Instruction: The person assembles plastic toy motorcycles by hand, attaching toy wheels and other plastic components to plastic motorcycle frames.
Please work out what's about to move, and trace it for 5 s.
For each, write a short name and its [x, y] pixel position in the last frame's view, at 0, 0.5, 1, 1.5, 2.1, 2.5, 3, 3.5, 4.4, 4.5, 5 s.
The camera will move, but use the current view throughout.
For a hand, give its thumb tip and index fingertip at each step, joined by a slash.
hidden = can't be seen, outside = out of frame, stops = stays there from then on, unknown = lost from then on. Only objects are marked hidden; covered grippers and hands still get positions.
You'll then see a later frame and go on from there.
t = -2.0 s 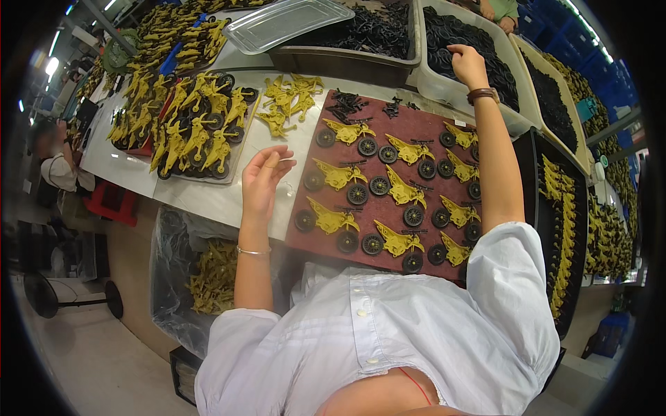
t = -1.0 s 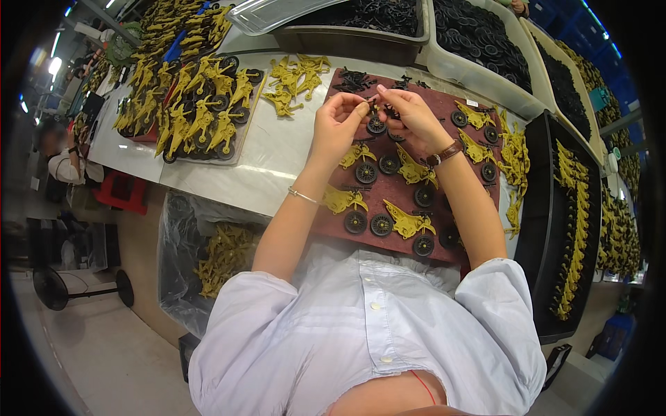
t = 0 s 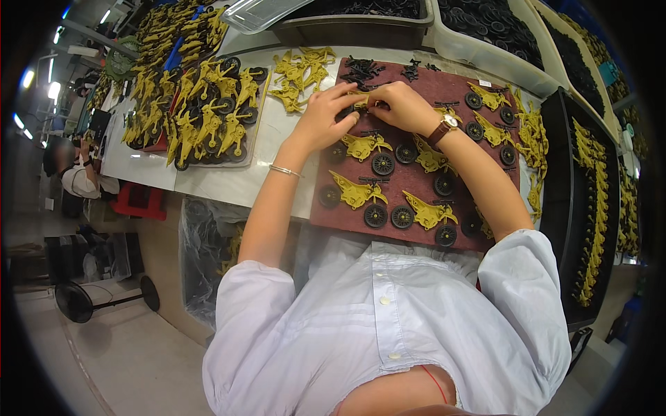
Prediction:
handful of small black plastic parts: [386, 95] [389, 102] [393, 108] [399, 128] [396, 144] [394, 155] [392, 169] [389, 205] [416, 211] [419, 212] [434, 215]
left hand: [353, 115]/[358, 95] [358, 125]/[362, 105] [371, 120]/[374, 98] [373, 132]/[372, 127] [346, 163]/[349, 152] [347, 166]/[349, 156] [374, 178]/[373, 169] [366, 216]/[364, 206] [337, 223]/[350, 196] [340, 217]/[353, 191] [424, 224]/[427, 213]
right hand: [373, 110]/[371, 105] [374, 112]/[370, 108] [384, 122]/[380, 92] [381, 138]/[376, 119] [362, 160]/[362, 153] [366, 164]/[359, 156] [380, 182]/[376, 143] [375, 215]/[379, 188] [362, 215]/[363, 209] [364, 213]/[362, 200] [411, 222]/[430, 177]

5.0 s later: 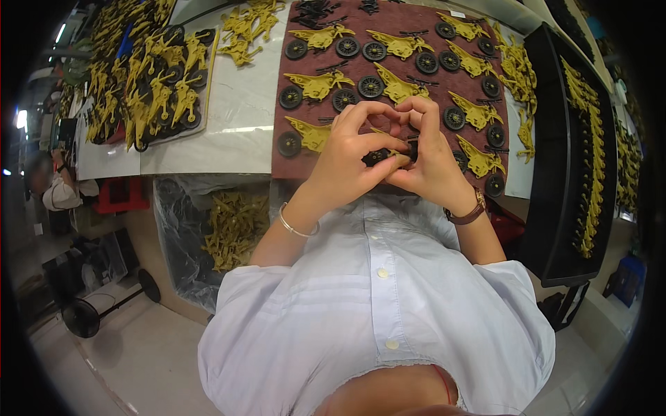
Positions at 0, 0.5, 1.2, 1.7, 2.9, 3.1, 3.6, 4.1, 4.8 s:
handful of small black plastic parts: [410, 151] [435, 157] [447, 151] [434, 164] [432, 135] [424, 133] hidden hidden hidden
left hand: [399, 163]/[402, 149] [419, 164]/[419, 153] [405, 147]/[404, 142] [390, 154]/[392, 146] [419, 144]/[418, 130] [408, 132]/[405, 122] [380, 104]/[387, 83] [380, 117]/[398, 85] [429, 102]/[440, 87]
right hand: [384, 161]/[400, 106] [418, 174]/[421, 126] [447, 126]/[439, 127] [412, 163]/[411, 156] [413, 153]/[427, 107] [408, 145]/[411, 106] [408, 108]/[404, 101] [402, 118]/[403, 108] [463, 41]/[422, 50]

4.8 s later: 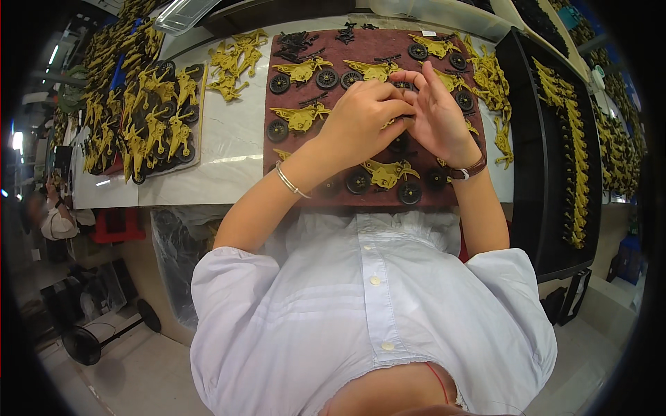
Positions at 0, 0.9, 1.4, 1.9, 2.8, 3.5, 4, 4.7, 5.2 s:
left hand: [404, 127]/[412, 112] [372, 86]/[371, 71] [361, 92]/[366, 75] [367, 90]/[371, 75] [418, 47]/[415, 45] [427, 77]/[423, 54] [352, 25]/[356, 23] [352, 32]/[356, 26] [428, 43]/[426, 37]
right hand: [432, 65]/[395, 78] [382, 80]/[380, 76] [378, 85]/[374, 77] [379, 76]/[375, 68] [427, 52]/[422, 47] [441, 59]/[439, 59] [431, 39]/[429, 37] [378, 18]/[376, 16] [438, 42]/[431, 38]

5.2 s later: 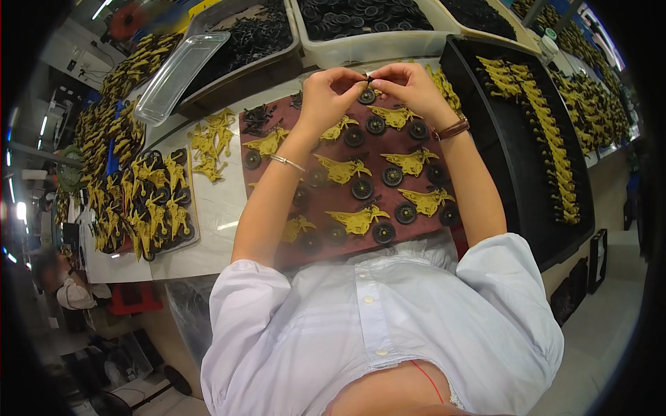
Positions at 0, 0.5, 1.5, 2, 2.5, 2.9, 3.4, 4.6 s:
left hand: [365, 88]/[364, 81] [390, 132]/[389, 116] [401, 172]/[405, 163] [413, 172]/[413, 170] [401, 171]/[409, 164] [401, 186]/[403, 172] [324, 108]/[325, 102] [420, 234]/[422, 208]
right hand: [375, 83]/[369, 79] [397, 125]/[399, 120] [431, 166]/[428, 157] [430, 181]/[425, 171] [420, 177]/[421, 171] [420, 179]/[422, 175] [421, 176]/[423, 173] [436, 221]/[435, 217]

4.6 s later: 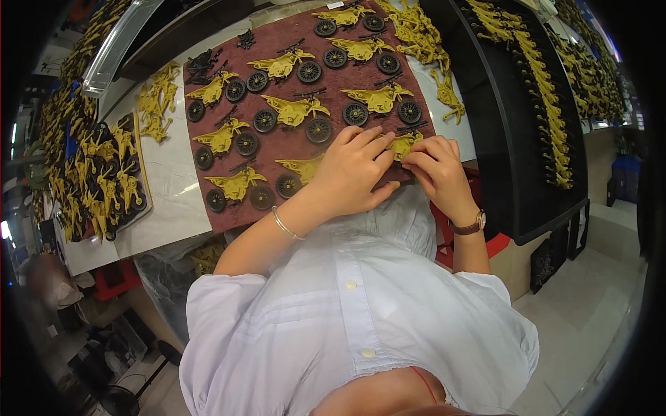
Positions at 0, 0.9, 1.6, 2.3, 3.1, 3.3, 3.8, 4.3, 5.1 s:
yellow toy motorcycle with black wheels: [403, 146] [403, 146] [403, 146] [372, 126] [364, 133] [370, 137] [366, 132] [372, 112] [364, 111]
yellow motorcycle frame half: [450, 97] [450, 97] [439, 105] [374, 117] [361, 127] [367, 132] [365, 128] [375, 110] [367, 108]
left hand: [391, 183]/[394, 152] [361, 137]/[363, 132] [394, 120]/[396, 125] [341, 102]/[364, 104] [362, 127]/[363, 113] [365, 132]/[367, 113] [357, 123]/[364, 107] [362, 139]/[361, 128] [355, 142]/[358, 136]
right hand: [411, 168]/[410, 163] [439, 112]/[451, 100] [448, 122]/[453, 114] [408, 141]/[407, 123] [400, 146]/[406, 129] [404, 140]/[421, 102] [401, 136]/[398, 113] [394, 134]/[389, 109] [373, 136]/[374, 120]

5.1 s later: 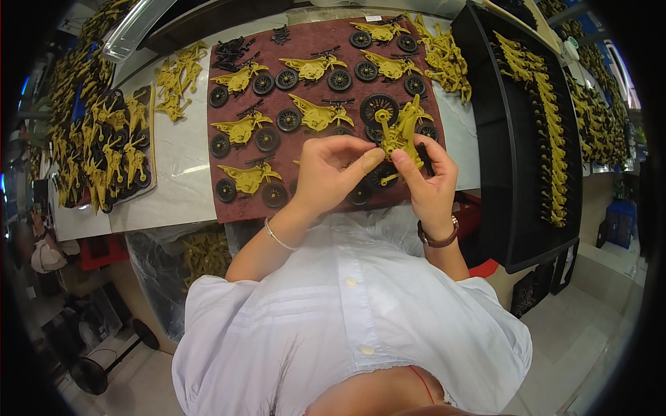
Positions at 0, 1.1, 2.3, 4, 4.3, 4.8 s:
yellow toy motorcycle with black wheels: [400, 134] [393, 151] [433, 164] [405, 164] stops
yellow toy motorcycle with black wheels: [402, 116] [402, 116] [402, 116] [405, 116] [383, 136] [378, 141]
yellow motorcycle frame half: [403, 132] [394, 148] [433, 162] [419, 156] hidden hidden
yellow motorcycle frame half: hidden hidden [458, 81] [413, 108] [384, 128] [379, 136]
left hand: [377, 158]/[380, 153] [367, 154]/[364, 120] [421, 174]/[418, 145] [371, 86]/[383, 88] [336, 103]/[362, 111] [364, 135]/[365, 117]
right hand: [395, 156]/[397, 140] [416, 163]/[422, 139] [451, 107]/[463, 90] [450, 134]/[452, 119] [428, 144]/[429, 131] [421, 153]/[423, 136]

